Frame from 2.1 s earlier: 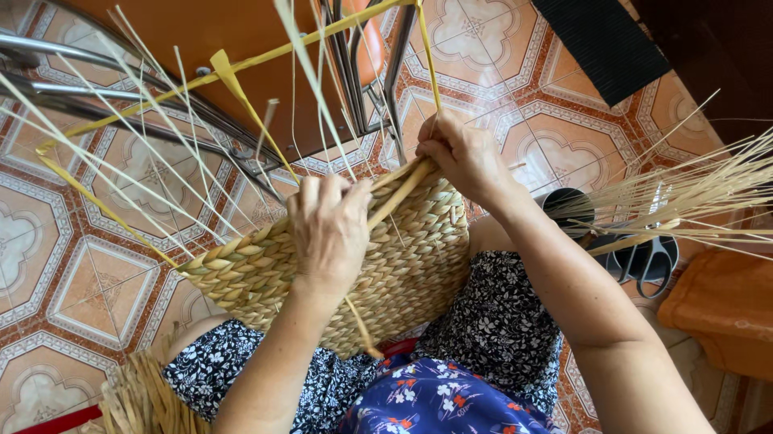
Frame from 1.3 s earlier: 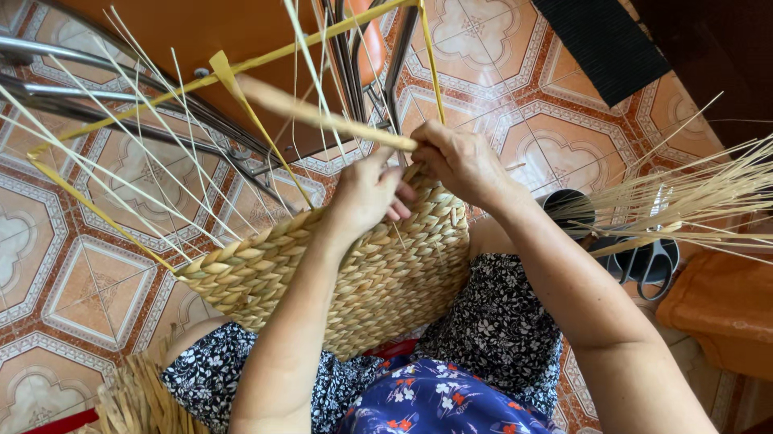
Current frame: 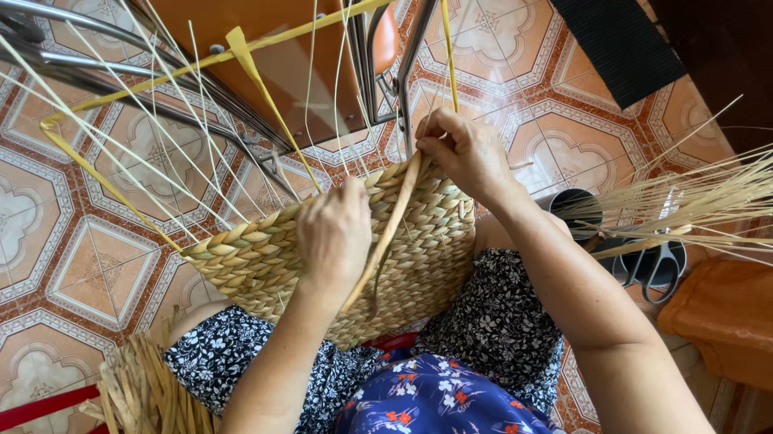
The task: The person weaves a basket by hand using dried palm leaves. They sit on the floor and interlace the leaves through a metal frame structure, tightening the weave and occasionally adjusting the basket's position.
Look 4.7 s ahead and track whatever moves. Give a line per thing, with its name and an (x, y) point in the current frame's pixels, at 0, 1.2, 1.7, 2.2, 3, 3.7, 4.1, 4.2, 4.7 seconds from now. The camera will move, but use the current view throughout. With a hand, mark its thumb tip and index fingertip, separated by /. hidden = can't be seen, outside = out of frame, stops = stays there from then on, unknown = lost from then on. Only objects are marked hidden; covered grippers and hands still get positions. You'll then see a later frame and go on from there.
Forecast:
woven basket on metal frame: (350, 256) (350, 261) (348, 264) (344, 270) (396, 225) (373, 248) (354, 270) (345, 273) (351, 283)
long dried palm leaf strip: hidden hidden hidden hidden hidden (150, 357) (93, 352) (187, 330) (236, 335)
short dried palm leaf strip: (386, 235) hidden hidden (375, 229) (434, 183) (401, 209) (387, 226) (373, 240) (378, 228)
left hand: (370, 188)/(365, 189) (397, 156)/(398, 147) (390, 182)/(378, 152) (291, 267)/(283, 264) (181, 380)/(179, 379) (144, 382)/(140, 380) (98, 350)/(100, 348) (193, 320)/(189, 314) (365, 236)/(361, 230)
right hand: (422, 141)/(429, 137) (414, 149)/(411, 140) (408, 157)/(400, 149) (413, 151)/(413, 140) (531, 95)/(519, 108) (486, 105)/(485, 112) (464, 145)/(462, 149) (430, 192)/(426, 178) (417, 208)/(421, 188)

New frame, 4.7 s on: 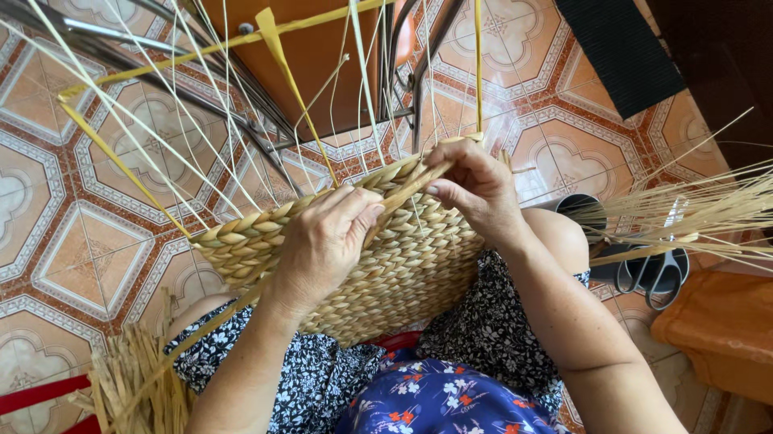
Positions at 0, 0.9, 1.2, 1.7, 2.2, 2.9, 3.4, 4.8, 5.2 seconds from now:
long dried palm leaf strip: (248, 299) (259, 289) (258, 281) (266, 279) (284, 298) (344, 297) (355, 307) (313, 277) (251, 204)
left hand: (380, 208)/(375, 203) (409, 189)/(407, 165) (409, 173)/(401, 164) (420, 158)/(413, 157) (428, 161)/(416, 151) (390, 170)/(381, 151) (416, 152)/(414, 148) (363, 144)/(381, 159) (356, 155)/(370, 129)
right hand: (431, 185)/(435, 167) (420, 181)/(426, 163) (434, 157)/(435, 153) (438, 163)/(445, 157) (436, 156)/(440, 152) (409, 165)/(406, 149) (417, 146)/(415, 144) (396, 154)/(396, 143) (392, 149)/(393, 142)

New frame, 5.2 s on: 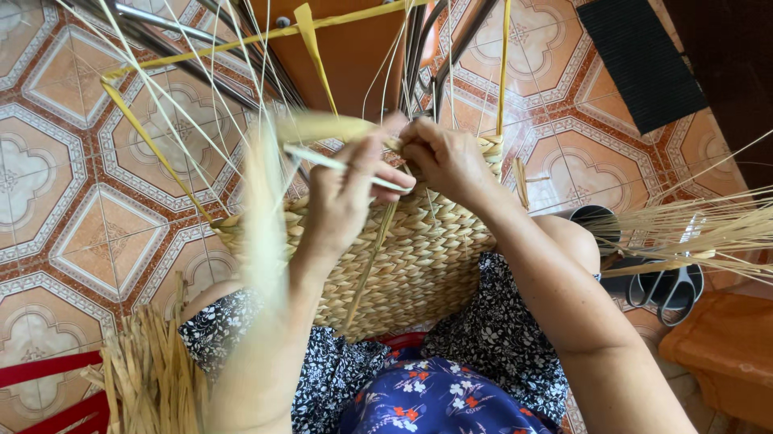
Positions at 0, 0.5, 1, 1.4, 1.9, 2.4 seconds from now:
long dried palm leaf strip: (266, 193) (244, 230) (233, 232) (231, 264) (233, 183) (255, 165)
left hand: (371, 148)/(385, 125) (337, 192)/(330, 186) (371, 190)/(373, 164) (353, 210)/(346, 194) (355, 178)/(336, 146) (315, 159)/(329, 140)
right hand: (406, 146)/(407, 139) (397, 150)/(401, 143) (405, 153)/(404, 143) (385, 165)/(384, 153) (397, 160)/(394, 146) (397, 159)/(397, 146)

